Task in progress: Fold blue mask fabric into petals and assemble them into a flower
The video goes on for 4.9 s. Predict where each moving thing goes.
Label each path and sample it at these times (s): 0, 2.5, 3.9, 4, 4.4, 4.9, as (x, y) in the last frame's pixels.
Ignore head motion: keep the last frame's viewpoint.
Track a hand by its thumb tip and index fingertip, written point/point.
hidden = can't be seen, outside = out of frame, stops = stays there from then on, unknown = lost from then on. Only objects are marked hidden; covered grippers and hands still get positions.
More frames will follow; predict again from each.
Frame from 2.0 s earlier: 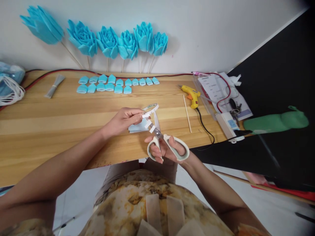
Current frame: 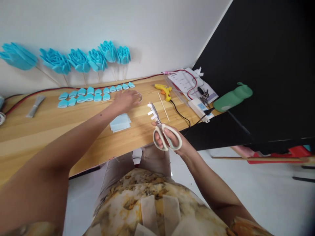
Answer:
white-handled scissors: (161, 127) (145, 118) (145, 113) (145, 112) (145, 110) (142, 111)
left hand: (141, 101)/(141, 100) (116, 177)/(125, 172) (136, 132)/(136, 134) (135, 130)/(135, 133) (137, 129)/(138, 132) (138, 130)/(137, 134)
right hand: (163, 128)/(152, 124) (155, 114)/(153, 113) (160, 109)/(156, 108) (159, 109)/(155, 108) (161, 108)/(156, 107) (157, 108)/(152, 106)

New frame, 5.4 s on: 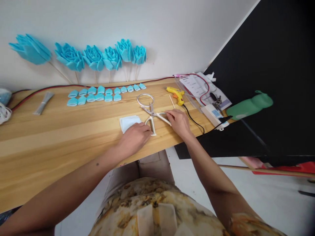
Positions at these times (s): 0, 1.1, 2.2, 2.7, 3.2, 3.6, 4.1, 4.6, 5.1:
blue and white piece of mask fabric: (129, 123) (129, 123) (126, 103) (116, 113) (107, 105) (110, 106) (112, 107) (113, 107) (116, 109)
left hand: (151, 135)/(148, 138) (115, 107)/(119, 116) (122, 116)/(124, 109) (118, 112)/(121, 110) (111, 105)/(114, 102) (114, 107)/(118, 102) (117, 109)/(121, 104) (119, 110)/(120, 106) (120, 112)/(119, 104)
right hand: (167, 113)/(163, 113) (135, 124)/(132, 117) (134, 100)/(133, 103) (121, 103)/(117, 103) (124, 108)/(118, 105) (123, 108)/(123, 109) (124, 108)/(124, 110) (124, 108)/(122, 99) (124, 110)/(121, 96)

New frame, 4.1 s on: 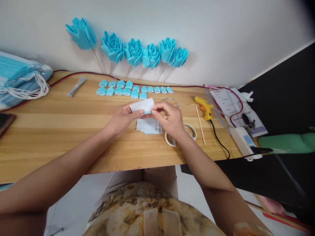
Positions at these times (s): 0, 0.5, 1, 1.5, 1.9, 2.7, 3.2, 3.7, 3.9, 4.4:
blue and white piece of mask fabric: (142, 106) (142, 107) (144, 109) (148, 102) (146, 104) (145, 104) (145, 104) (144, 104) (144, 105) (144, 107)
left hand: (147, 110)/(150, 105) (149, 112)/(147, 107) (149, 113)/(147, 104) (146, 107)/(147, 103) (145, 107)/(144, 114) (145, 108)/(142, 114) (146, 109)/(147, 112) (145, 108)/(144, 113) (145, 107)/(143, 113) (150, 114)/(148, 112)
right hand: (153, 110)/(152, 112) (153, 111)/(154, 100) (152, 112)/(152, 97) (152, 111)/(154, 95) (151, 113)/(151, 97) (150, 116)/(146, 118) (151, 112)/(150, 113) stops

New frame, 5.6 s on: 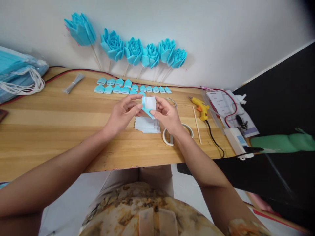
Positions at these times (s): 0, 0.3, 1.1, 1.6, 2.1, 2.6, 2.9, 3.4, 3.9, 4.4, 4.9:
blue and white piece of mask fabric: (149, 106) (148, 106) (150, 118) (147, 117) (144, 114) (146, 114) (146, 115) (147, 114) (148, 115) (149, 112) (145, 106)
left hand: (144, 106)/(144, 100) (147, 111)/(144, 118) (150, 118)/(144, 124) (147, 112)/(141, 121) (143, 107)/(140, 114) (145, 108)/(141, 117) (146, 109)/(143, 116) (145, 109)/(142, 117) (149, 111)/(144, 115) (150, 114)/(144, 119) (145, 107)/(140, 114)
right hand: (149, 112)/(150, 97) (149, 111)/(149, 98) (147, 112)/(147, 111) (147, 109)/(148, 109) (150, 108)/(141, 110) (154, 105)/(147, 100) (147, 112)/(143, 105) (146, 114)/(144, 104) (147, 114)/(145, 103) (148, 112)/(146, 100) (150, 113)/(143, 109)

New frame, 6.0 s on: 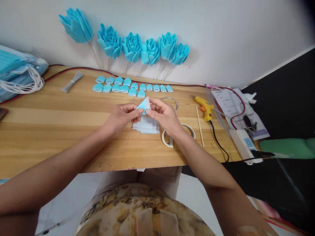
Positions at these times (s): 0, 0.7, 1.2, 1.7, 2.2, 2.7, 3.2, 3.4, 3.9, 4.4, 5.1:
blue and white piece of mask fabric: (145, 106) (147, 115) (145, 115) (143, 112) (143, 111) (143, 112) (143, 112) (142, 112) (141, 109) (141, 110) (145, 108)
left hand: (147, 110)/(139, 119) (149, 117)/(140, 124) (149, 116)/(140, 122) (147, 110)/(140, 118) (145, 111)/(139, 118) (146, 111)/(139, 120) (147, 112)/(139, 120) (148, 112)/(141, 117) (145, 108)/(139, 114) stops
right hand: (145, 111)/(144, 101) (143, 112)/(145, 111) (148, 111)/(143, 112) (151, 111)/(138, 109) (151, 103)/(146, 109) (145, 110)/(150, 114) (147, 111)/(151, 114) (146, 111)/(150, 114) (147, 109)/(147, 111) (148, 106)/(147, 113) (147, 107)/(151, 111)

